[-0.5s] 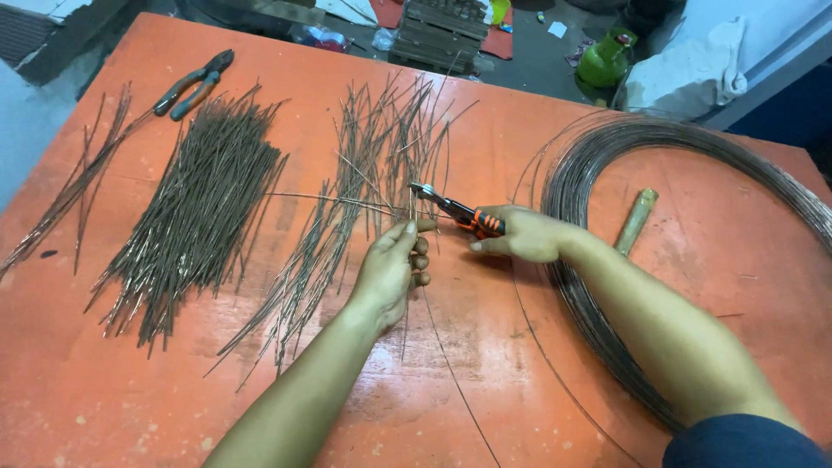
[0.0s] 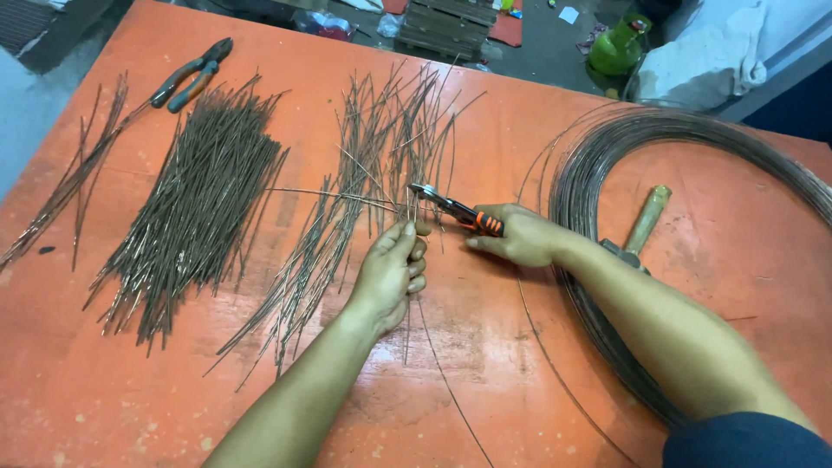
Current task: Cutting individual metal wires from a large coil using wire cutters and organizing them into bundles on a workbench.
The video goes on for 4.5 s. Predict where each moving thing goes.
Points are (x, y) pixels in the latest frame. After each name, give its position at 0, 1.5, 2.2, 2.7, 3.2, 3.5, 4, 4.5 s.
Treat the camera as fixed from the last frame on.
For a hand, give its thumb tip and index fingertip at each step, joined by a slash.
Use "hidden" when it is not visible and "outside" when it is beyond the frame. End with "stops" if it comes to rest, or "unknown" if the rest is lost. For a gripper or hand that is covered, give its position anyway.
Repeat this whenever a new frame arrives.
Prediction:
orange and black wire cutters: (459, 212) (458, 263) (453, 260) (460, 200) (459, 205) (458, 204) (453, 205) (449, 205)
long wire strand from the coil: (438, 360) (443, 343) (439, 338) (452, 347) (437, 350) (435, 352) (434, 351) (431, 357)
short straight wire piece: (410, 279) (374, 166) (371, 185) (406, 275) stops
left hand: (409, 226)/(427, 229) (356, 104)/(374, 107) (356, 126)/(376, 122) (406, 222)/(425, 219) (408, 220)/(429, 221) (408, 219)/(425, 223) (405, 221)/(420, 226) (402, 224)/(416, 229)
right hand: (471, 243)/(472, 234) (481, 290)/(478, 285) (476, 287)/(466, 275) (472, 229)/(477, 231) (471, 237)/(468, 230) (470, 238)/(472, 233) (467, 240)/(468, 233) (461, 238)/(474, 238)

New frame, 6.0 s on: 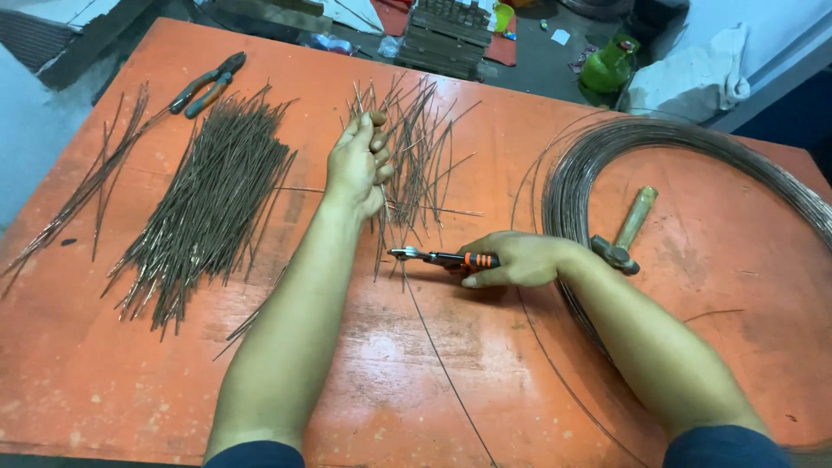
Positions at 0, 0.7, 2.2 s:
orange and black wire cutters: (445, 260) (464, 197) (455, 200)
long wire strand from the coil: (428, 335) (449, 342) (433, 340)
short straight wire piece: (374, 169) (411, 266) (410, 262)
left hand: (364, 117)/(380, 119) (414, 215)/(433, 215) (414, 217)/(425, 223)
right hand: (468, 284)/(459, 273) (476, 228)/(476, 221) (464, 230)/(461, 216)

